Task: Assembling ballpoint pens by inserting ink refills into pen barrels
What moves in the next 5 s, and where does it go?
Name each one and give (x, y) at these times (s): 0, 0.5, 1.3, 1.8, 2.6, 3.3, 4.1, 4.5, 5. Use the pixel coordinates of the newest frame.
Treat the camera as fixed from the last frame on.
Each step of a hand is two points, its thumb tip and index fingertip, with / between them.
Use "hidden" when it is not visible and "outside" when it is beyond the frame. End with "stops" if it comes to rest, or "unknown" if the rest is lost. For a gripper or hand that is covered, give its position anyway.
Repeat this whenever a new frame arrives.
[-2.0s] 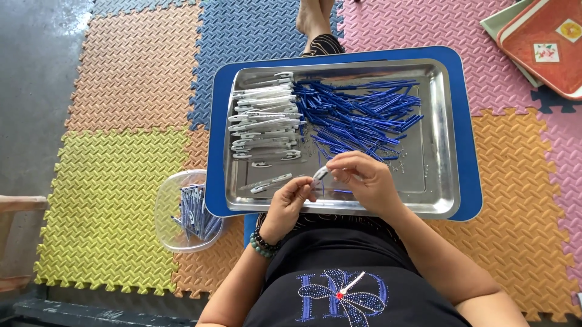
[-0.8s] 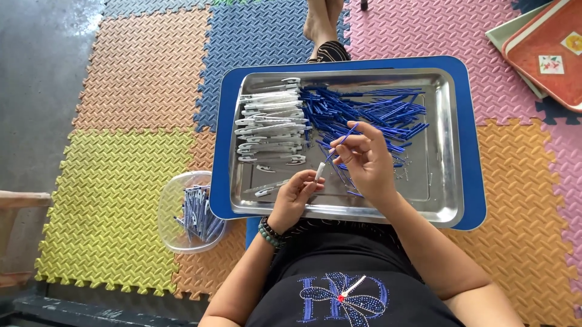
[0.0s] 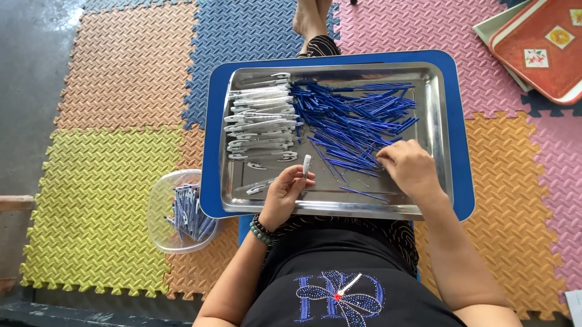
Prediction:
white and clear pen barrel: (305, 173) (304, 172) (312, 175) (313, 178) (314, 175) (312, 176) (183, 170) hidden hidden
white and clear pen barrel: (256, 184) (256, 184) (256, 184) (256, 184) (256, 184) (256, 184) (256, 184) (256, 184) (271, 184)
blue pen plunger: hidden hidden (342, 159) (334, 160) (327, 153) (323, 156) hidden hidden hidden
left hand: (303, 180)/(307, 168) (303, 180)/(306, 169) (308, 182)/(314, 171) (309, 184)/(316, 173) (307, 183)/(314, 171) (306, 183)/(311, 172) (189, 183)/(182, 170) (237, 186)/(238, 180) (272, 189)/(269, 183)
right hand: (382, 159)/(381, 157) (382, 167)/(383, 161) (353, 163)/(352, 156) (341, 158)/(341, 156) (331, 145)/(329, 147) (324, 152)/(321, 153) (323, 162)/(324, 160) (323, 168)/(326, 159) (324, 167)/(326, 165)

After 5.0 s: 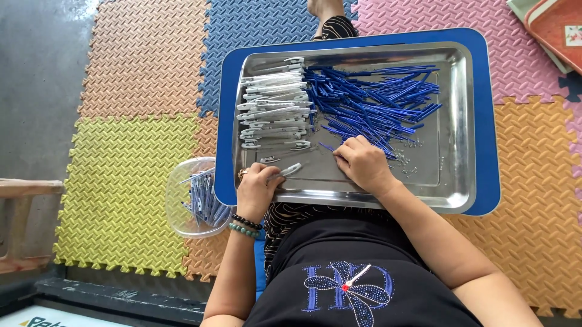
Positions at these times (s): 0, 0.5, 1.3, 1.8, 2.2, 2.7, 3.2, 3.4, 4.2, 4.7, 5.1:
white and clear pen barrel: (279, 175) (328, 164) (332, 165) (321, 162) (325, 163) (328, 166) (328, 165) stops
blue ink refill: (373, 185) (373, 185) (373, 185) (369, 182) (366, 163) (361, 126) (355, 129) (342, 141) hidden hidden hidden
left hand: (282, 180)/(279, 173) (331, 167)/(329, 158) (334, 168)/(333, 158) (328, 164)/(327, 154) (331, 167)/(330, 156) (332, 169)/(334, 159) (332, 170)/(333, 159) (332, 169)/(333, 158) (327, 166)/(328, 156) stops
right hand: (336, 157)/(338, 155) (339, 144)/(338, 145) (349, 137)/(348, 138) (365, 183)/(368, 178) (357, 165)/(367, 163) (373, 116)/(386, 90) (367, 119)/(374, 102) (352, 129)/(354, 118) (366, 113)/(371, 110) (339, 142)/(341, 115) (338, 138)/(342, 121)

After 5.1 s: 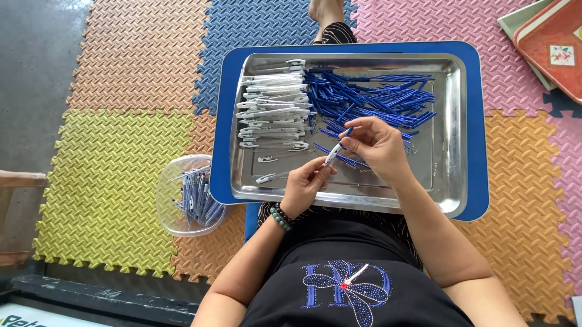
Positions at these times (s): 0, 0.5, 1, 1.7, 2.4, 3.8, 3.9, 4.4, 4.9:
white and clear pen barrel: (327, 163) (326, 161) (330, 165) (330, 165) (331, 164) (329, 164) (307, 158) hidden hidden
left hand: (328, 169)/(331, 158) (326, 167)/(329, 156) (330, 170)/(334, 159) (330, 170)/(333, 160) (330, 170)/(333, 160) (328, 169)/(331, 160) (311, 164)/(311, 152) (173, 182)/(159, 173) (267, 187)/(264, 176)
right hand: (341, 141)/(345, 124) (349, 149)/(348, 145) (355, 144)/(352, 142) (355, 135)/(353, 132) (360, 135)/(356, 133) (351, 144)/(346, 145) (354, 147)/(352, 148) (363, 174)/(367, 171) (366, 164)/(364, 162)

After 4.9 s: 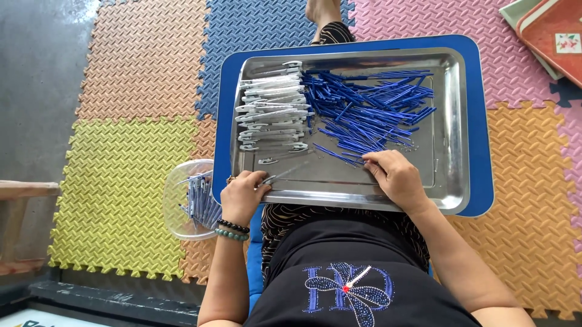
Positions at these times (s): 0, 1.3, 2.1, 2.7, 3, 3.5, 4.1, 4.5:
white and clear pen barrel: (283, 174) (318, 179) (317, 170) (321, 175) (316, 173) (313, 169) (314, 169) (308, 165)
blue ink refill: hidden hidden (349, 137) (331, 153) hidden hidden hidden hidden
left hand: (268, 188)/(265, 177) (330, 179)/(325, 170) (324, 174)/(323, 157) (325, 178)/(326, 161) (324, 177)/(324, 159) (320, 175)/(318, 158) (320, 174)/(319, 158) (317, 171)/(316, 156)
right hand: (366, 162)/(363, 160) (338, 160)/(332, 160) (356, 124)/(358, 121) (335, 146)/(335, 142) (378, 114)/(378, 113) (379, 125)/(379, 123) (369, 117)/(369, 114) (349, 119)/(348, 115)

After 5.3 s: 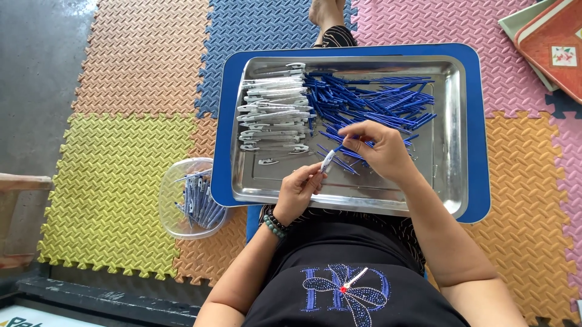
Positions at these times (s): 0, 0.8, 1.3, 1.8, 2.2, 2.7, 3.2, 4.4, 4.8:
left hand: (320, 174)/(324, 162) (320, 176)/(325, 165) (321, 176)/(326, 165) (322, 176)/(325, 167) (322, 178)/(325, 167) (324, 180)/(326, 169) (325, 181)/(327, 170) (267, 168)/(265, 158) (283, 170)/(280, 162)
right hand: (343, 144)/(340, 134) (345, 138)/(344, 135) (346, 136)/(350, 140) (340, 145)/(339, 150) (339, 146)/(340, 158) (338, 144)/(345, 166) (337, 142)/(346, 170) (349, 175)/(353, 172) (349, 167)/(342, 163)

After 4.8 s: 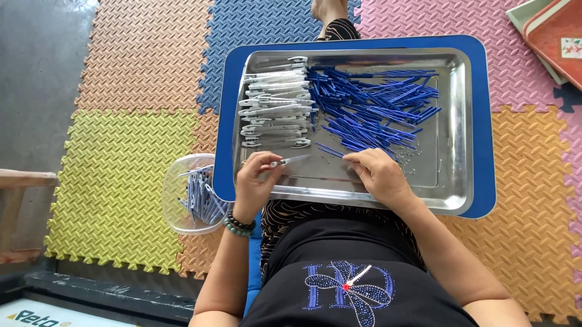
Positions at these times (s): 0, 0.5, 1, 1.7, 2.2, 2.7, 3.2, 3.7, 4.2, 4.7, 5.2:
white and clear pen barrel: (286, 161) (324, 172) (319, 173) (312, 172) (321, 170) (327, 173) (321, 167) (318, 164) (324, 166) stops
blue ink refill: (337, 153) (337, 153) (339, 152) (340, 151) (353, 131) (337, 152) hidden hidden hidden hidden hidden
blue pen plunger: hidden hidden hidden hidden hidden hidden hidden hidden hidden (339, 149) (344, 132)
left hand: (284, 166)/(281, 158) (330, 176)/(327, 164) (326, 175)/(324, 164) (315, 174)/(308, 150) (325, 176)/(320, 151) (330, 177)/(329, 157) (325, 171)/(321, 152) (323, 169)/(318, 151) (327, 172)/(326, 156) stops
right hand: (352, 163)/(344, 159) (328, 169)/(327, 164) (324, 168)/(320, 166) (345, 156)/(349, 156) (352, 132)/(354, 127) (342, 145)/(343, 138) (380, 135)/(377, 133) (373, 129)/(372, 128) (356, 129)/(351, 126) (342, 150)/(338, 147) (343, 142)/(348, 119)

